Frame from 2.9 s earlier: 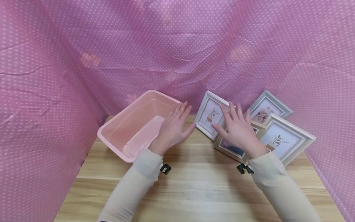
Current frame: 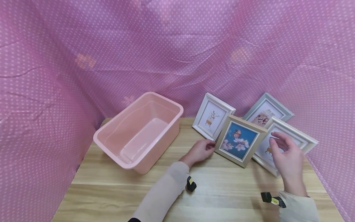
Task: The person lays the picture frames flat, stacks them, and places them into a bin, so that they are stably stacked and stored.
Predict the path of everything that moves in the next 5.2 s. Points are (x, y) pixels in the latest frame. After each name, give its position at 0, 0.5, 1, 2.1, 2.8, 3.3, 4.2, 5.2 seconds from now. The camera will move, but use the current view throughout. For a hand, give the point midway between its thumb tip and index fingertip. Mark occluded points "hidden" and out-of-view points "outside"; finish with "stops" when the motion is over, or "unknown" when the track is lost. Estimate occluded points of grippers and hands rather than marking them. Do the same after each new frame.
tan picture frame with blue flower picture: (239, 140) (239, 140) (239, 141) (238, 142) (231, 144) (224, 143) (217, 141) (215, 139)
left hand: (213, 147) (214, 146) (214, 148) (210, 149) (205, 151) (198, 151) (191, 147) (188, 143)
right hand: (269, 135) (264, 135) (263, 136) (262, 135) (255, 134) (246, 132) (241, 129) (240, 129)

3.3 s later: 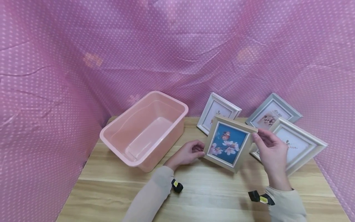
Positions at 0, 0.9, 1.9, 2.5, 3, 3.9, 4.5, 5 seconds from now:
tan picture frame with blue flower picture: (229, 143) (222, 140) (220, 139) (220, 139) (220, 138) (217, 139) stops
left hand: (203, 151) (195, 146) (192, 143) (191, 147) (190, 149) (185, 147) (184, 143) (183, 140)
right hand: (251, 132) (246, 129) (245, 129) (245, 131) (245, 131) (245, 135) (245, 140) (244, 147)

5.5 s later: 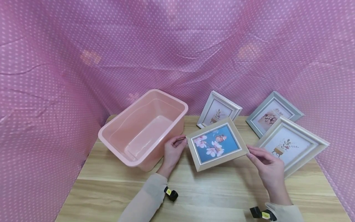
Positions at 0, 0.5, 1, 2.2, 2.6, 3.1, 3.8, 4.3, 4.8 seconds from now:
tan picture frame with blue flower picture: (216, 144) (214, 145) (213, 147) (211, 153) (210, 156) (210, 158) stops
left hand: (184, 138) (184, 137) (185, 137) (187, 141) (186, 143) (187, 145) (187, 146) (186, 144) (187, 140)
right hand: (245, 152) (242, 156) (239, 162) (234, 169) (232, 171) (231, 172) (231, 172) (231, 169) (234, 156)

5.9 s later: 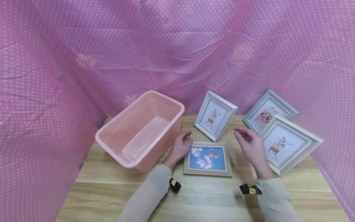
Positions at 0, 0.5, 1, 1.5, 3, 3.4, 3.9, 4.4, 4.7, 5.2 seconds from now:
white picture frame with deer picture: (214, 115) (214, 115) (214, 115) (214, 115) (218, 115) (218, 116) (220, 118) (218, 123) (217, 124) (216, 126)
left hand: (189, 135) (191, 132) (191, 129) (193, 128) (193, 122) (194, 122) (195, 124) (194, 126) stops
right hand: (232, 130) (235, 121) (235, 115) (232, 110) (238, 107) (239, 106) (241, 106) (239, 108) stops

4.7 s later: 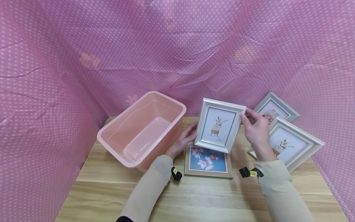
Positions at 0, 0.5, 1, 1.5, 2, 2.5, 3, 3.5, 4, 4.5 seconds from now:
left hand: (194, 128) (194, 127) (194, 128) (194, 131) (194, 138) (193, 142) (192, 143) (190, 142) stops

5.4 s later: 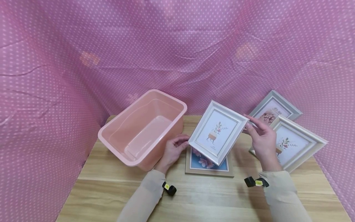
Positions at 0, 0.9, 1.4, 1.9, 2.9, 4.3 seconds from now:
white picture frame with deer picture: (217, 131) (218, 134) (215, 134) (215, 134) (214, 137) (212, 143)
left hand: (187, 141) (184, 138) (181, 135) stops
right hand: (243, 119) (244, 128) (243, 132) (243, 134) (241, 143) (237, 155)

